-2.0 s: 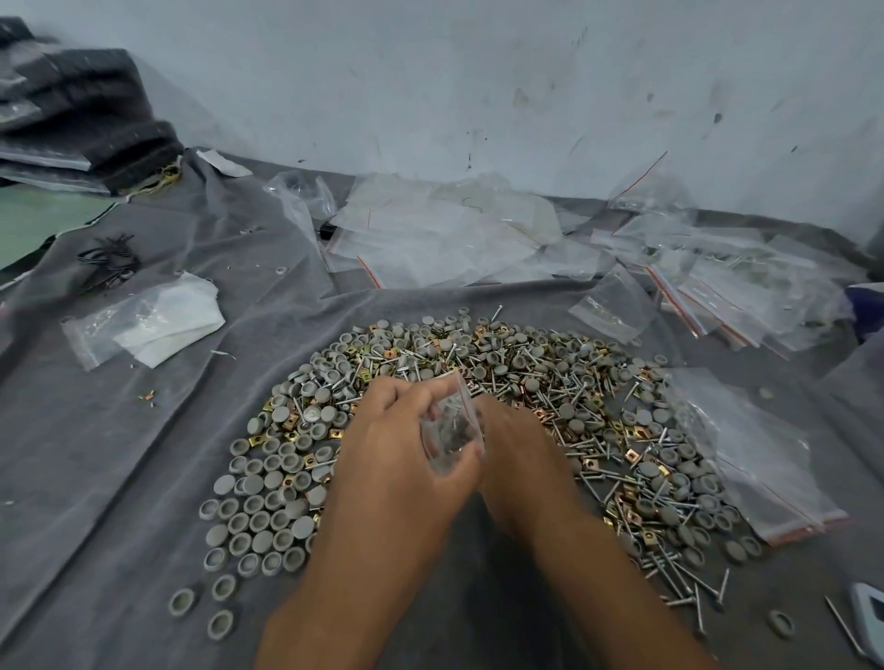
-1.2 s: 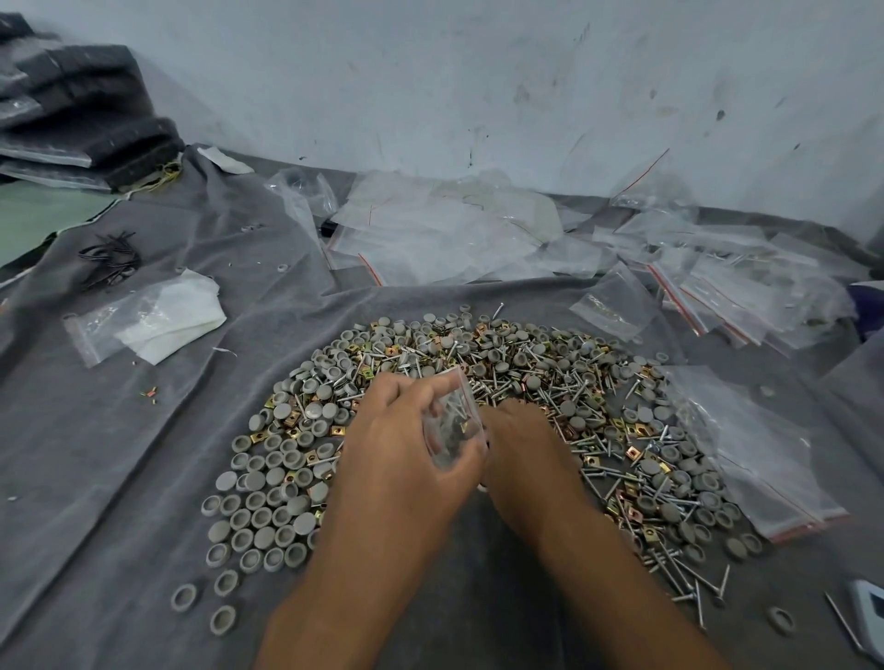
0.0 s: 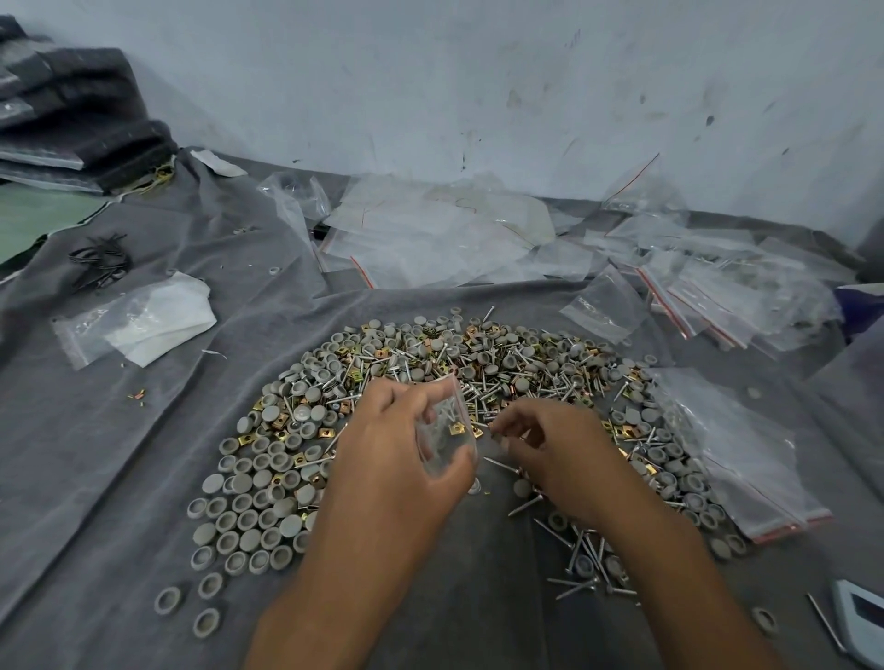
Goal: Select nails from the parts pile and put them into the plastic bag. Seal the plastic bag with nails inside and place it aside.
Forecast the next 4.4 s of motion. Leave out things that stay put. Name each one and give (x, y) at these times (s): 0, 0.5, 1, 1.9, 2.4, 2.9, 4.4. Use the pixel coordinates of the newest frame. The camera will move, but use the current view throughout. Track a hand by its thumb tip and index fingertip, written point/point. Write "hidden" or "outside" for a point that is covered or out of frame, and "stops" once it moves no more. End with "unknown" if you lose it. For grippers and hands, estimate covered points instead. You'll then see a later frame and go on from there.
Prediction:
clear zip bag with red seal: (443, 428) (448, 431) (489, 427) (485, 429) (493, 457) (503, 443) (504, 441)
left hand: (480, 442)/(467, 369) (484, 439)/(473, 374) (479, 407)/(468, 352) (481, 373)/(463, 372) (502, 409)/(456, 364) (490, 405)/(438, 352) (487, 405)/(423, 385)
right hand: (503, 436)/(492, 435) (475, 427)/(470, 402) (525, 372)/(515, 367) (521, 383)/(505, 376) (502, 405)/(487, 407) (523, 390)/(504, 387) (521, 405)/(545, 367)

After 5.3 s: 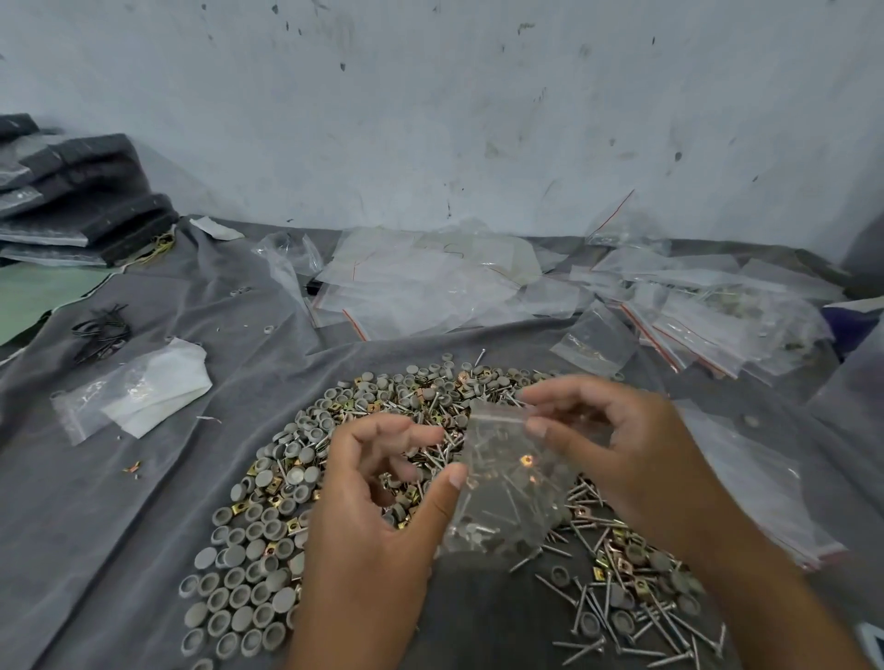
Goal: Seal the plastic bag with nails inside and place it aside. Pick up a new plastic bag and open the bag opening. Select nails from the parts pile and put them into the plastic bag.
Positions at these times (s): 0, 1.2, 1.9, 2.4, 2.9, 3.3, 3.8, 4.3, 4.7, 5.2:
clear zip bag with red seal: (757, 477) (727, 481) (784, 419) (449, 492) (478, 512) (509, 495) (503, 526) (494, 483) (492, 459) (477, 502)
left hand: (467, 466)/(418, 429) (429, 456)/(416, 425) (452, 450)/(440, 433) (427, 449)/(425, 455) (562, 546)/(512, 502) (540, 531)/(522, 511) (502, 513)/(517, 524) (507, 503)/(500, 497) (501, 503)/(500, 493) (452, 507)/(457, 472)
right hand: (527, 428)/(520, 400) (708, 495)/(697, 473) (802, 405)/(778, 386) (541, 523)/(518, 462) (501, 532)/(513, 503) (528, 529)/(528, 486) (503, 512)/(507, 479) (502, 490)/(506, 495) (491, 491)/(498, 494) (465, 532)/(472, 527)

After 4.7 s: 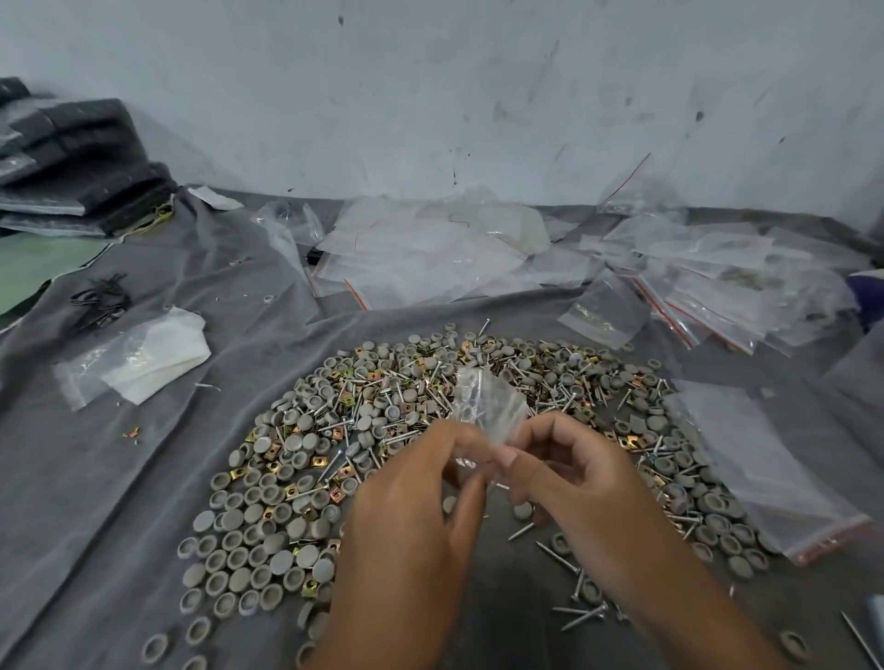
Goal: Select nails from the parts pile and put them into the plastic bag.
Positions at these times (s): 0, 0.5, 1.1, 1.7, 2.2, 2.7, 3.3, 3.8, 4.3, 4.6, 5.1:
clear zip bag with red seal: (488, 414) (468, 462) (475, 459) (468, 464) (459, 463) (462, 458) (468, 459) (465, 457) (466, 459) (462, 457) (459, 456)
grey round plastic cap: hidden hidden hidden (564, 432) (472, 472) (461, 485) (464, 487) (459, 485) (462, 488) (457, 486) hidden
grey round plastic cap: hidden hidden hidden hidden hidden hidden hidden hidden hidden (563, 422) (492, 452)
left hand: (500, 467)/(499, 457) (450, 472)/(455, 437) (507, 478)/(499, 416) (504, 486)/(481, 417) (500, 486)/(483, 425) (497, 488)/(476, 420) stops
right hand: (489, 455)/(498, 459) (463, 498)/(470, 492) (565, 435)/(542, 400) (569, 409)/(561, 416) (472, 470)/(466, 450) (578, 399)/(582, 384) (563, 433)/(553, 407) (562, 420)/(560, 411) (563, 424)/(557, 418) (558, 412)/(568, 426) (483, 456)/(493, 446)

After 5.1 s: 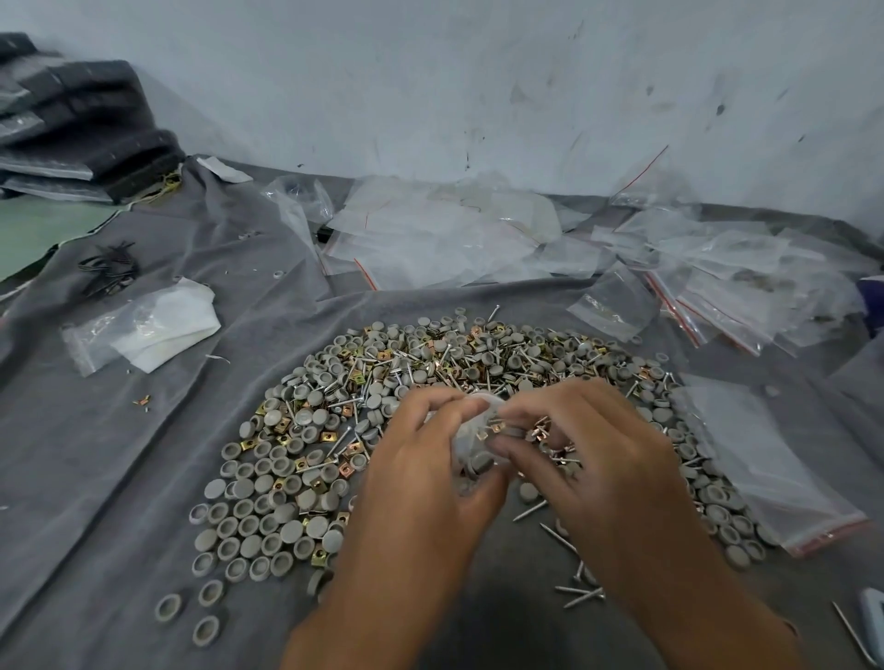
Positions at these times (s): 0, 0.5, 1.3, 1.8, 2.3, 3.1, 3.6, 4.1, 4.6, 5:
small bunch of steel nails: hidden hidden hidden hidden hidden hidden (569, 498) (558, 476) (500, 427) hidden
left hand: (514, 464)/(498, 399) (510, 458)/(491, 392) (508, 448)/(484, 385) (510, 450)/(489, 387) (513, 450)/(491, 384) (515, 450)/(504, 395) (455, 428)/(478, 374) (463, 430)/(477, 372) (495, 461)/(483, 393) (500, 472)/(497, 399)
right hand: (499, 435)/(510, 427) (587, 431)/(583, 421) (557, 454)/(542, 449) (547, 486)/(553, 475) (556, 458)/(567, 458) (508, 427)/(514, 413) (547, 496)/(578, 500) (550, 473)/(561, 475) (509, 436)/(504, 431) (490, 466)/(489, 424)

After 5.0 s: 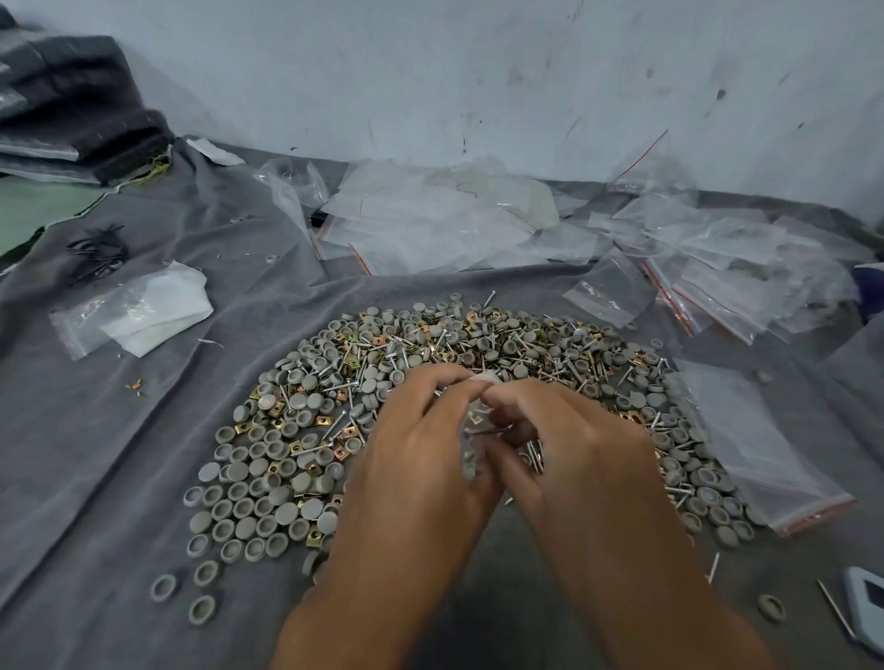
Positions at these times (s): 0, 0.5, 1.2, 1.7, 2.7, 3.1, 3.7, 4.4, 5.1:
clear zip bag with red seal: (477, 421) (472, 416) (468, 416) (466, 414) (466, 413) (465, 413) (470, 415) (476, 422) (449, 399)
small bunch of steel nails: hidden hidden hidden hidden (553, 428) (537, 463) (539, 383) hidden hidden
left hand: (494, 454)/(492, 381) (491, 444)/(479, 379) (489, 438)/(476, 374) (485, 440)/(476, 376) (483, 436)/(477, 371) (483, 434)/(477, 371) (492, 443)/(479, 377) (499, 440)/(489, 378) (448, 394)/(460, 344)
right hand: (485, 448)/(483, 406) (533, 466)/(552, 464) (535, 462)/(541, 435) (532, 453)/(545, 428) (556, 444)/(554, 426) (544, 468)/(541, 447) (547, 405)/(550, 385) (506, 411)/(509, 400) (586, 387)/(596, 390)

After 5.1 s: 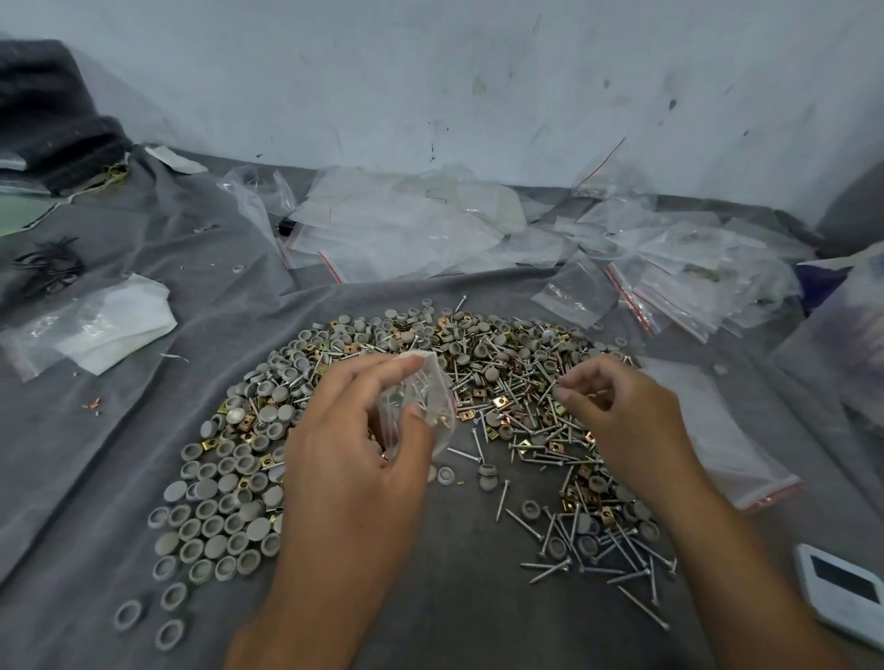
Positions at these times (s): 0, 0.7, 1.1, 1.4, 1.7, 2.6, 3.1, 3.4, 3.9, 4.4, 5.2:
clear zip bag with red seal: (417, 405) (393, 386) (381, 379) (369, 373) (372, 373) (398, 406) (389, 396) (386, 393) (387, 393) (378, 390) (388, 397)
left hand: (416, 400)/(426, 351) (390, 403)/(401, 341) (382, 395)/(383, 330) (376, 388)/(373, 325) (384, 389)/(374, 322) (434, 418)/(416, 357) (411, 419)/(396, 350) (409, 419)/(392, 346) (408, 421)/(390, 346) (400, 415)/(386, 339) (409, 423)/(394, 348)
right hand: (553, 387)/(562, 390) (498, 396)/(495, 389) (491, 386)/(485, 386) (469, 410)/(450, 412) (445, 415)/(445, 405) (415, 404)/(421, 375) (458, 414)/(463, 395) (453, 406)/(457, 393) (447, 351)/(438, 361) (428, 417)/(427, 405) (441, 369)/(435, 390)

